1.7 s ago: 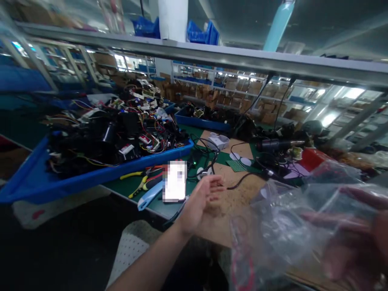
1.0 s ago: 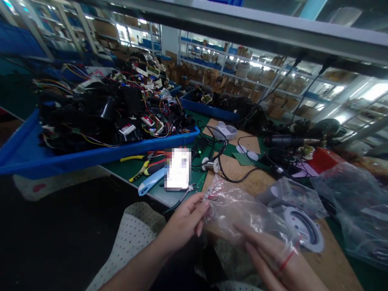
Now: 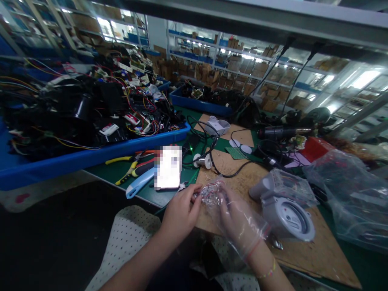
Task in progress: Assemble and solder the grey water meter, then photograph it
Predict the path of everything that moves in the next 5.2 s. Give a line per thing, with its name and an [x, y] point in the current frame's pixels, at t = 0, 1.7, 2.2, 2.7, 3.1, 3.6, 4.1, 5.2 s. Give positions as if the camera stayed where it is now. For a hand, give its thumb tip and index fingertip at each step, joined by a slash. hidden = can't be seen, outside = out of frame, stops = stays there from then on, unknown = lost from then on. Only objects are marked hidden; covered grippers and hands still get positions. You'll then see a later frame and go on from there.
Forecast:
small clear zip bag: [233, 218] [223, 218] [230, 213] [239, 206] [221, 198] stops
grey water meter: [285, 211] [285, 211] [285, 211] [285, 211] [285, 211] [287, 211] [290, 210] [265, 202]
clear plastic meter cover: [292, 187] [292, 187] [292, 187] [292, 187] [292, 187] [303, 193] [300, 189] [295, 197]
black rubber O-ring: hidden [294, 255] [308, 250] [315, 239] hidden hidden hidden [302, 216]
small grey round cap: [255, 192] [255, 192] [255, 192] [255, 192] hidden hidden hidden [286, 199]
right hand: [220, 195]/[215, 184] [309, 252]/[295, 258] [346, 264]/[323, 266] [329, 240]/[320, 242] [333, 240]/[329, 230] [319, 214]/[319, 199] [323, 204]/[327, 190] [314, 211]/[297, 197]

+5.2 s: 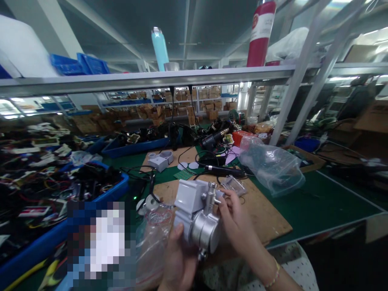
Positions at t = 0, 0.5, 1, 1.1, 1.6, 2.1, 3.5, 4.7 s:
grey water meter: [195, 214] [195, 239] [192, 233] [191, 231] [186, 222] [190, 222] [191, 203] [191, 203]
black rubber O-ring: [241, 200] [241, 200] [241, 200] [241, 200] [241, 200] [241, 200] [241, 200] [212, 253]
small grey round cap: [218, 196] [216, 213] [215, 210] [216, 210] [244, 193] [246, 202] [219, 243] [206, 251]
left hand: [185, 222]/[189, 211] [199, 269]/[179, 207] [191, 274]/[179, 198] [189, 275]/[181, 198] [184, 249]/[177, 193] [191, 225]/[180, 192] [216, 248]/[215, 238] [203, 259]/[204, 241]
right hand: [222, 200]/[218, 193] [219, 220]/[213, 203] [215, 219]/[214, 206] [218, 220]/[215, 203] [245, 203]/[240, 200] [244, 207]/[244, 196] [230, 245]/[224, 227] [211, 244]/[217, 248]

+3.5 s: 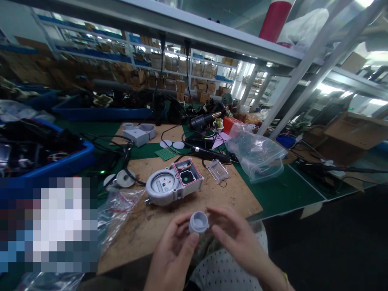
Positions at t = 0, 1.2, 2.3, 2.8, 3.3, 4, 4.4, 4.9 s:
black rubber O-ring: [223, 184] [192, 232] [191, 243] [193, 245] [183, 244] [184, 236] [183, 235] [184, 233]
small grey round cap: [199, 222] [183, 231] [188, 246] [189, 247] [184, 244] [184, 231] stops
left hand: [197, 228]/[196, 217] [182, 238]/[184, 221] [190, 256]/[193, 237] [191, 257]/[193, 237] [180, 254]/[182, 236] [178, 230]/[183, 225] [179, 230]/[184, 224] [181, 233]/[187, 220]
right hand: [211, 224]/[206, 207] [193, 225]/[198, 228] [188, 229]/[194, 234] [190, 228]/[197, 234] [189, 234]/[194, 237] [187, 233]/[192, 229] [190, 227]/[191, 227] [189, 228]/[190, 218]

